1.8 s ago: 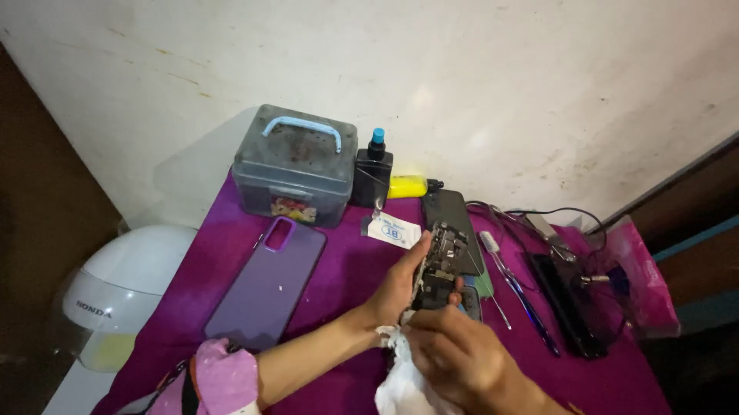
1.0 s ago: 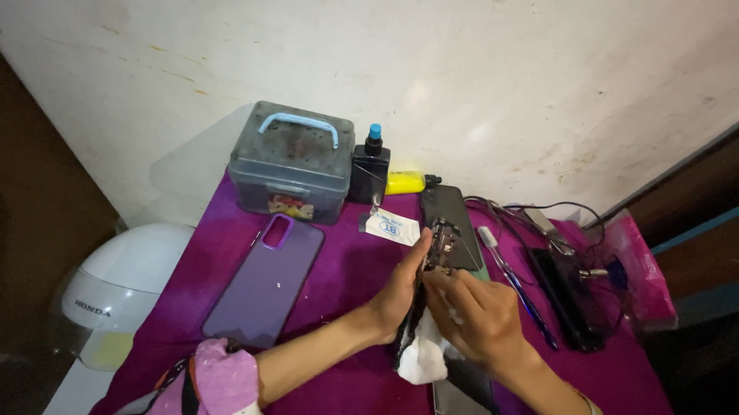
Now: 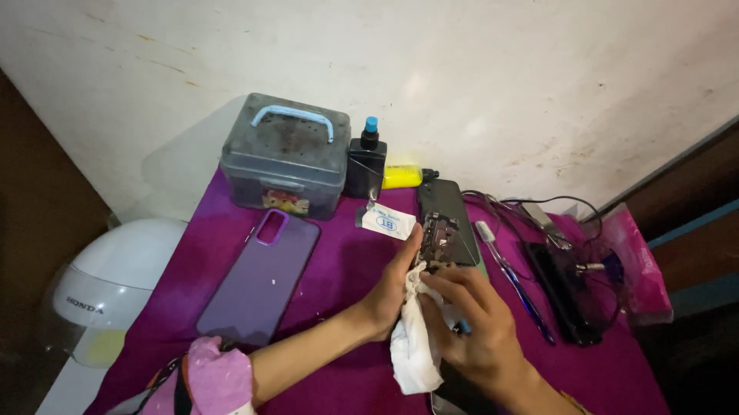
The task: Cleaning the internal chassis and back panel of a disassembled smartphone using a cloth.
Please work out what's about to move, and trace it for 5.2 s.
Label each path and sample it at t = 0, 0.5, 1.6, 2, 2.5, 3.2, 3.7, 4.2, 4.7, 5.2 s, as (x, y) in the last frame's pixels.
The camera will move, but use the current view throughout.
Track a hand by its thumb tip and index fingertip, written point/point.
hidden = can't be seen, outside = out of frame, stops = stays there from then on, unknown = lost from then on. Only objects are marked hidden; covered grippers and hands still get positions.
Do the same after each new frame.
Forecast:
opened smartphone chassis: (428, 263) (426, 259) (427, 264) (421, 270) (419, 279) (422, 282) (422, 285) (420, 286) (429, 264) (414, 320)
white cloth: (415, 340) (419, 350) (407, 366) (396, 377) (424, 374) (445, 326) (430, 326) (522, 377) (443, 303) (420, 274)
left hand: (415, 226)/(465, 250) (415, 225)/(451, 270) (413, 231)/(441, 271) (401, 218)/(444, 251) (398, 214)/(447, 257) (411, 221)/(456, 267) (412, 223)/(468, 238) (405, 216)/(451, 251) (426, 236)/(457, 271) (429, 263)/(455, 263)
right hand: (423, 297)/(422, 279) (423, 306)/(422, 286) (421, 311)/(419, 309) (413, 331)/(410, 326) (438, 337)/(432, 327) (445, 281)/(445, 263) (425, 271)/(428, 267) (514, 318)/(514, 327) (479, 331)/(473, 308) (442, 283)/(430, 263)

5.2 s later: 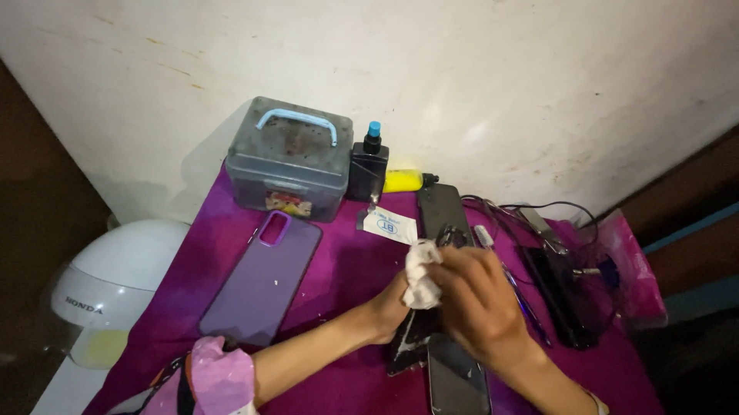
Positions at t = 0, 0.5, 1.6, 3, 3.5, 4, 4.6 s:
opened smartphone chassis: (416, 323) (425, 280) (428, 298) (422, 301) (422, 304) (415, 311) (424, 293)
white cloth: (423, 276) (384, 358) (491, 252) (464, 255) (483, 243) (445, 275) (574, 305)
left hand: (431, 266)/(456, 267) (421, 228)/(447, 261) (437, 234)/(475, 276) (430, 229)/(463, 282) (437, 234)/(467, 281) (436, 238)/(461, 284) (416, 219)/(466, 253)
right hand: (445, 284)/(433, 265) (401, 376)/(386, 362) (492, 244)/(478, 232) (465, 266)/(459, 253) (497, 255)/(476, 241) (447, 331)/(434, 278) (575, 314)/(564, 295)

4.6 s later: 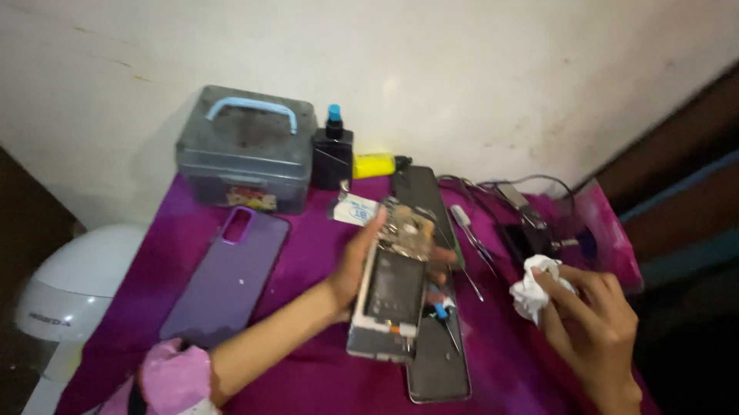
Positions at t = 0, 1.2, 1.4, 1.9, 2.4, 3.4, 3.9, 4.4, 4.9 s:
opened smartphone chassis: (394, 282) (377, 270) (378, 268) (379, 270) (372, 262) (371, 262) (365, 245) (361, 264) (350, 273)
gray phone back panel: (436, 346) (436, 346) (436, 346) (436, 346) (436, 346) (454, 309) (467, 334) (475, 324) (488, 296)
blue screwdriver: (442, 314) (473, 265) (491, 273) (477, 327) (465, 313) (493, 286) outside outside (571, 292)
left hand: (381, 207)/(434, 239) (377, 225)/(423, 242) (377, 223)/(423, 248) (381, 225)/(425, 251) (367, 213)/(407, 223) (364, 214)/(408, 215) (365, 195)/(389, 218) (380, 221)/(376, 213) (371, 229)/(353, 202)
right hand: (549, 292)/(536, 274) (477, 290)/(459, 281) (480, 296)/(479, 289) (453, 325)/(445, 315) (466, 319)/(444, 304) (469, 309)/(471, 292) (490, 388)/(490, 366) (508, 345)/(544, 394) (510, 292)/(533, 292)

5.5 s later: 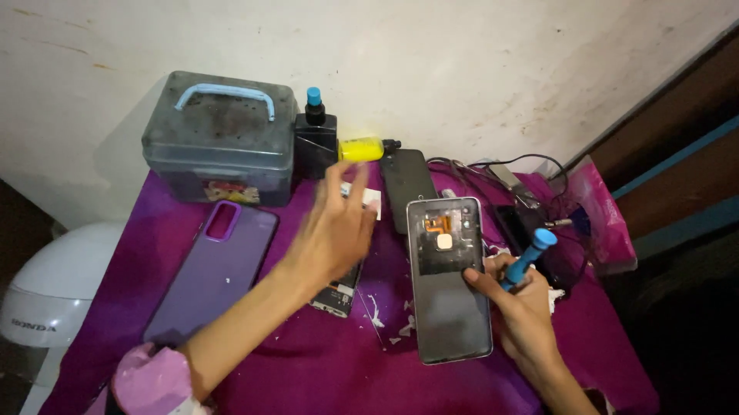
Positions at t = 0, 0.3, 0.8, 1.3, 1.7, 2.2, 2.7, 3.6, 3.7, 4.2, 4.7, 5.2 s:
gray phone back panel: (449, 280) (431, 278) (405, 269) (403, 277) (402, 277) (401, 274) (399, 273) (396, 268) (397, 273) (391, 285) (388, 285) (377, 284)
blue screwdriver: (521, 265) (483, 261) (447, 316) (454, 329) stops
blue and white toothbrush: (449, 195) (449, 195) (449, 195) (449, 195) (466, 231) (470, 242) (476, 255) (474, 246) (481, 240) (497, 240) (555, 247) (495, 235)
left hand: (370, 209)/(354, 168) (418, 258)/(416, 221) (399, 237)/(399, 199) (402, 253)/(403, 206) (401, 251)/(403, 207) (406, 247)/(397, 202) (401, 245)/(398, 210) (401, 237)/(406, 201) (401, 238)/(407, 201) (405, 251)/(419, 213) (403, 252)/(419, 222) (399, 254)/(418, 212)
right hand: (469, 274)/(487, 272) (455, 274)/(463, 265) (445, 322)/(441, 302) (469, 250)/(476, 236) (474, 246)/(483, 239) (465, 254)/(466, 241) (460, 265)/(459, 255) (477, 249)/(470, 225) (479, 245)/(472, 219) (485, 247)/(476, 225) (545, 242)/(544, 223) (498, 234)/(489, 210)

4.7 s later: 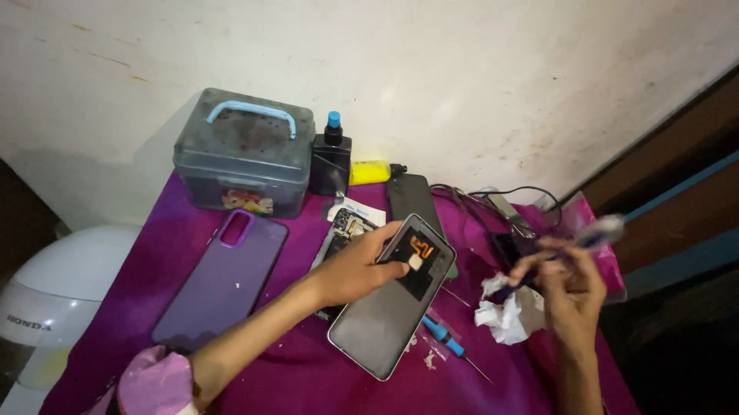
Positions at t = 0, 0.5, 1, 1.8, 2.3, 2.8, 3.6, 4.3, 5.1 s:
gray phone back panel: (391, 297) (381, 295) (376, 306) (380, 306) (378, 309) (385, 298) (385, 291) (393, 267) (395, 235)
blue and white toothbrush: (552, 258) (499, 245) (495, 267) (491, 271) (491, 274) (481, 270) (461, 269) (437, 294) (471, 259)
left hand: (407, 266)/(423, 240) (403, 268)/(422, 230) (404, 276)/(428, 233) (405, 276)/(429, 228) (405, 279)/(426, 230) (407, 273)/(427, 228) (405, 266)/(421, 220) (403, 249)/(418, 191) (393, 219)/(393, 159)
right hand: (540, 265)/(539, 248) (496, 256)/(488, 232) (487, 272)/(475, 258) (483, 278)/(470, 265) (480, 278)/(474, 277) (471, 277)/(464, 265) (459, 288)/(462, 297) (445, 298)/(435, 290) (463, 274)/(450, 254)

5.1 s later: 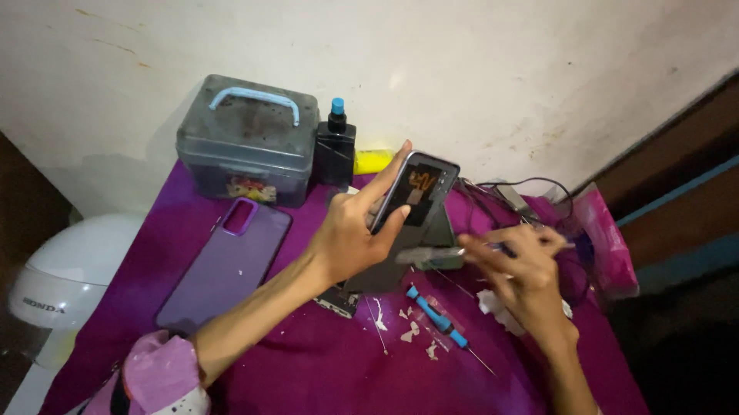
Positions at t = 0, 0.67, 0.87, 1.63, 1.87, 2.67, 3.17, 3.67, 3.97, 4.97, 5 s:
gray phone back panel: (403, 225) (401, 219) (398, 214) (395, 208) (399, 208) (407, 211) (398, 208) (400, 213) (404, 223) (420, 263) (420, 264)
blue and white toothbrush: (480, 250) (480, 265) (494, 266) (469, 261) (473, 258) (456, 267) (487, 263) (498, 265) (513, 250) (521, 227) (513, 229)
left hand: (401, 209)/(402, 147) (397, 202)/(388, 141) (395, 200)/(389, 141) (389, 191)/(365, 128) (389, 190)/(363, 129) (398, 197)/(375, 139) (392, 194)/(367, 134) (392, 198)/(370, 137) (399, 206)/(379, 146) (425, 237)/(414, 175) (426, 238)/(416, 176)
right hand: (472, 266)/(458, 246) (470, 278)/(463, 258) (478, 280)/(468, 260) (456, 271)/(451, 250) (459, 270)/(454, 248) (446, 279)/(441, 258) (473, 279)/(468, 256) (486, 274)/(483, 252) (504, 255)/(505, 237) (518, 233)/(524, 217) (510, 234)/(514, 217)

